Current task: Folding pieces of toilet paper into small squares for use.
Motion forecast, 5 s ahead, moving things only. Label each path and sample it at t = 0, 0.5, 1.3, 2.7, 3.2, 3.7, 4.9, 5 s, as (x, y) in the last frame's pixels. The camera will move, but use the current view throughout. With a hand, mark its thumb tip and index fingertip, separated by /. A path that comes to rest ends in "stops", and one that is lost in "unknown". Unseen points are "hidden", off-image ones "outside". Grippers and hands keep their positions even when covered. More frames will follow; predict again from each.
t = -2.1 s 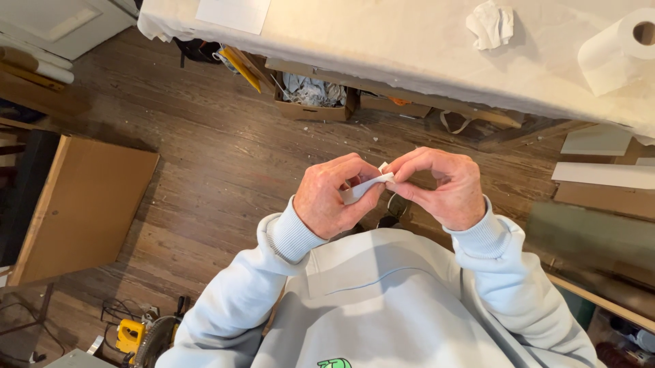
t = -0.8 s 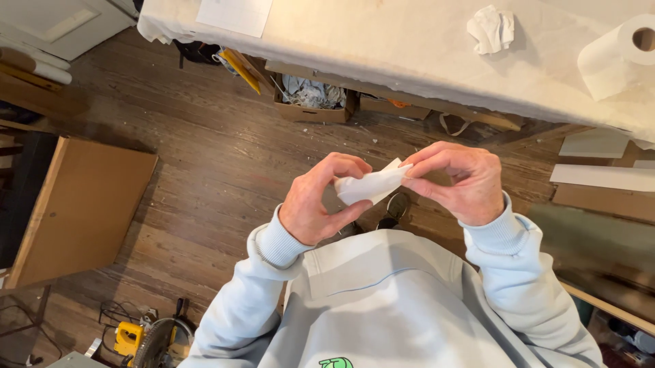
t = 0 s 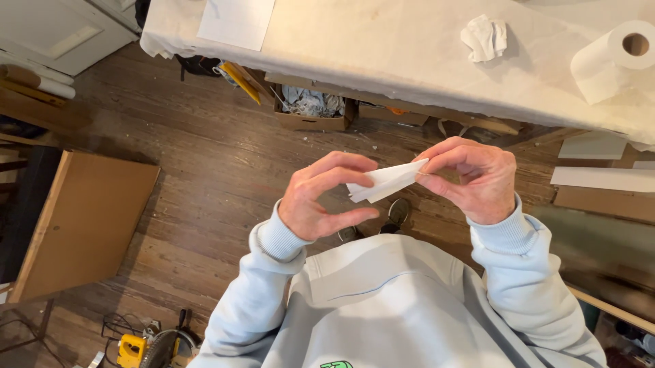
folded toilet paper piece: (387, 181) (394, 183) (400, 174) (361, 168) (439, 95) (479, 111) (350, 170) (346, 172)
left hand: (375, 209)/(371, 181) (382, 195)/(380, 185) (379, 178)/(371, 169) (376, 178)/(361, 139) (355, 187)/(355, 175) (317, 188)/(317, 177) (332, 174)/(331, 167) (331, 175)/(333, 169)
right hand: (423, 177)/(428, 170) (427, 178)/(432, 171) (432, 170)/(442, 164) (382, 173)/(381, 155) (563, 45)/(578, 24) (616, 56)/(637, 42) (372, 175)/(375, 169) (363, 176)/(366, 170)

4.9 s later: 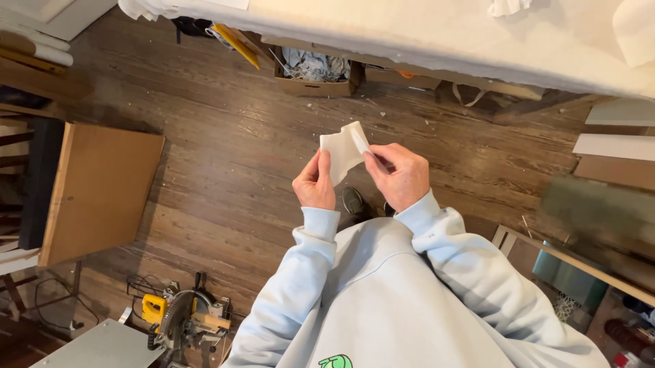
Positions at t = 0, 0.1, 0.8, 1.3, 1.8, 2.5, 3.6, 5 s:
folded toilet paper piece: (343, 149) (339, 152) (344, 139) (344, 136) (355, 145) (333, 164) (416, 144) (438, 86)
left hand: (325, 154)/(324, 146) (324, 155)/(327, 148) (331, 155)/(334, 145) (336, 151)/(338, 140) (333, 148)/(336, 141) (272, 173)/(274, 161) (363, 154)/(376, 149) (399, 117)/(419, 110)
right hand: (366, 155)/(369, 148) (356, 156)/(359, 149) (344, 160)/(347, 154) (344, 164)/(345, 154) (363, 191)/(350, 177) (384, 156)/(377, 151) (461, 119)/(467, 117) (419, 133)/(421, 116)

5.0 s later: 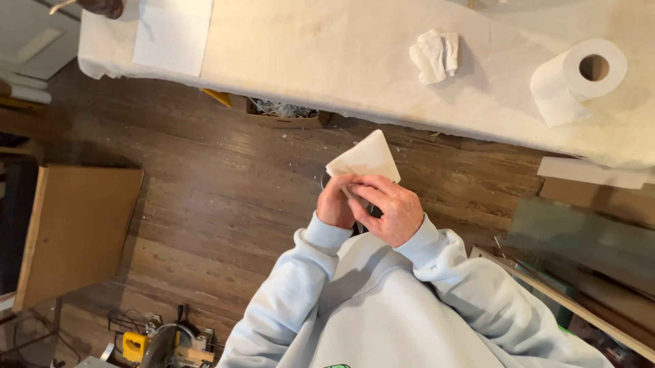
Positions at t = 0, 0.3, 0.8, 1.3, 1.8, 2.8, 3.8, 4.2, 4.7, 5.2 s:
folded toilet paper piece: (365, 160) (334, 131) (277, 53) (263, 12) (272, 33) (256, 27) stops
toilet paper roll: (577, 80) (577, 80) (577, 80) hidden hidden (470, 103) (361, 165) (421, 144) (537, 108) (551, 95)
long toilet paper strip: hidden hidden hidden hidden hidden hidden (298, 226) (288, 214) (298, 209) (295, 247)
left hand: (346, 175)/(364, 168) (322, 147)/(340, 131) (279, 87)/(274, 72) (287, 74)/(280, 44) (287, 80)/(268, 48) (379, 164)/(375, 131) (289, 230)/(292, 217) (220, 250)/(224, 243) (120, 315)/(131, 309) outside/(8, 301)
right hand: (353, 203)/(353, 187) (369, 136)/(382, 105) (312, 71)/(310, 68) (289, 66)/(284, 43) (286, 74)/(296, 38) (473, 124)/(484, 114) (419, 207)/(371, 195) (473, 195)/(424, 173) (596, 155)/(550, 146) (618, 132)/(567, 127)

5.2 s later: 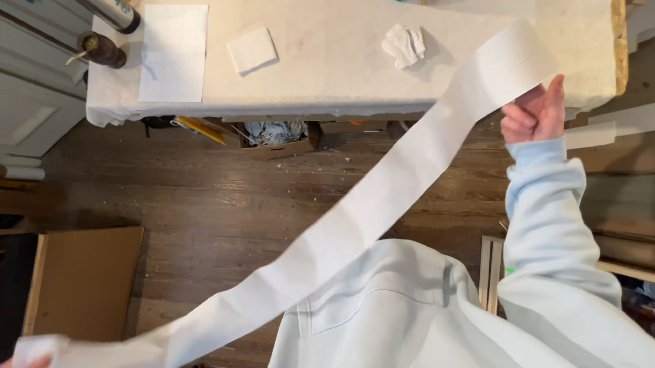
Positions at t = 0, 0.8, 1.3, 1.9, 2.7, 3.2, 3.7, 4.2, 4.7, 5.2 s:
toilet paper roll: (509, 63) (414, 131) (453, 107) (511, 86) (439, 111) (437, 113) (448, 101) (458, 92) (458, 80) (467, 66)
long toilet paper strip: (312, 256) (340, 194) (330, 198) (258, 236) (300, 207) (351, 195) (348, 196) (320, 205) (301, 210) (307, 212)
left hand: (19, 360)/(38, 344) (360, 168)/(365, 161) (281, 226)/(286, 220) (137, 318)/(129, 322) (283, 207)/(283, 182) (355, 177)/(362, 161) (333, 207)/(335, 191) (275, 208)/(289, 195) (267, 208)/(277, 192) (276, 199)/(285, 191)
right hand: (567, 76)/(528, 82) (494, 155)/(425, 148) (517, 139)/(484, 151) (566, 112)/(528, 112) (493, 144)/(439, 140) (508, 152)/(446, 127) (510, 132)/(457, 120) (516, 129)/(458, 118) (510, 103)/(463, 105) (527, 87)/(484, 85)

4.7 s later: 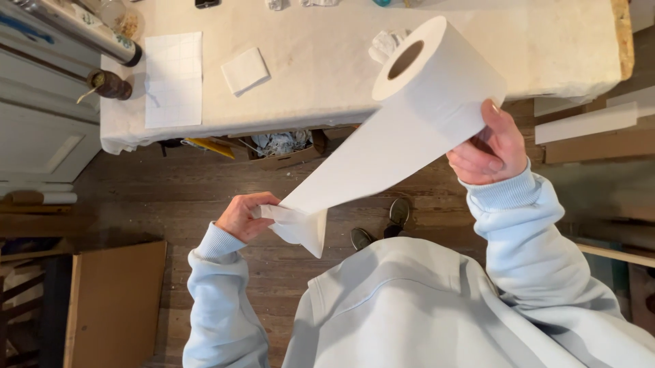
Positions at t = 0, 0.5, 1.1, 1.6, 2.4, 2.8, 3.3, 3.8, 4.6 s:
toilet paper roll: (439, 80) (444, 67) (407, 91) (410, 108) (438, 83) (428, 85) (445, 72) (506, 25) (526, 18)
long toilet paper strip: (304, 220) (310, 222) (362, 187) (380, 181) (377, 194) (378, 192) (384, 191) (385, 183) (371, 172)
left hand: (271, 222)/(279, 205) (278, 212)/(286, 203) (334, 177)/(345, 170) (346, 151)/(365, 139) (350, 187)/(358, 178) (352, 182)/(361, 179) (358, 182)/(366, 181) (353, 189)/(364, 186) (331, 181)/(344, 178)
right hand: (494, 97)/(448, 104) (508, 81)/(464, 83) (451, 137)/(434, 119) (444, 167)/(428, 141) (465, 129)/(450, 103) (455, 121)/(437, 111) (461, 118)/(445, 106) (516, 86)/(492, 75) (498, 62)/(502, 58)

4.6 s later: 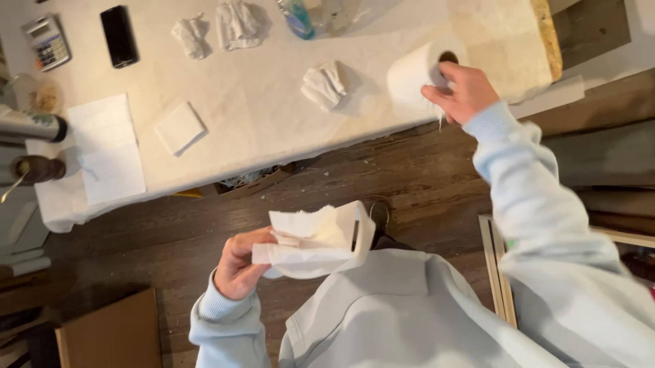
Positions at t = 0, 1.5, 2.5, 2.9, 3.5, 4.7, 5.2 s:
toilet paper roll: (425, 74) (439, 20) hidden hidden (344, 111) stops
long toilet paper strip: (312, 240) (418, 128) (269, 244) (235, 296) (205, 333) hidden (259, 216)
left hand: (273, 261)/(285, 256) (411, 101)/(406, 105) (264, 307)/(264, 291) (242, 333)/(239, 320) (201, 344)/(192, 335) outside (256, 231)/(252, 190)
right hand: (425, 87)/(430, 78) (469, 66)/(467, 64) (275, 177)/(271, 177) (278, 189)/(259, 185) (216, 301)/(191, 299) unknown

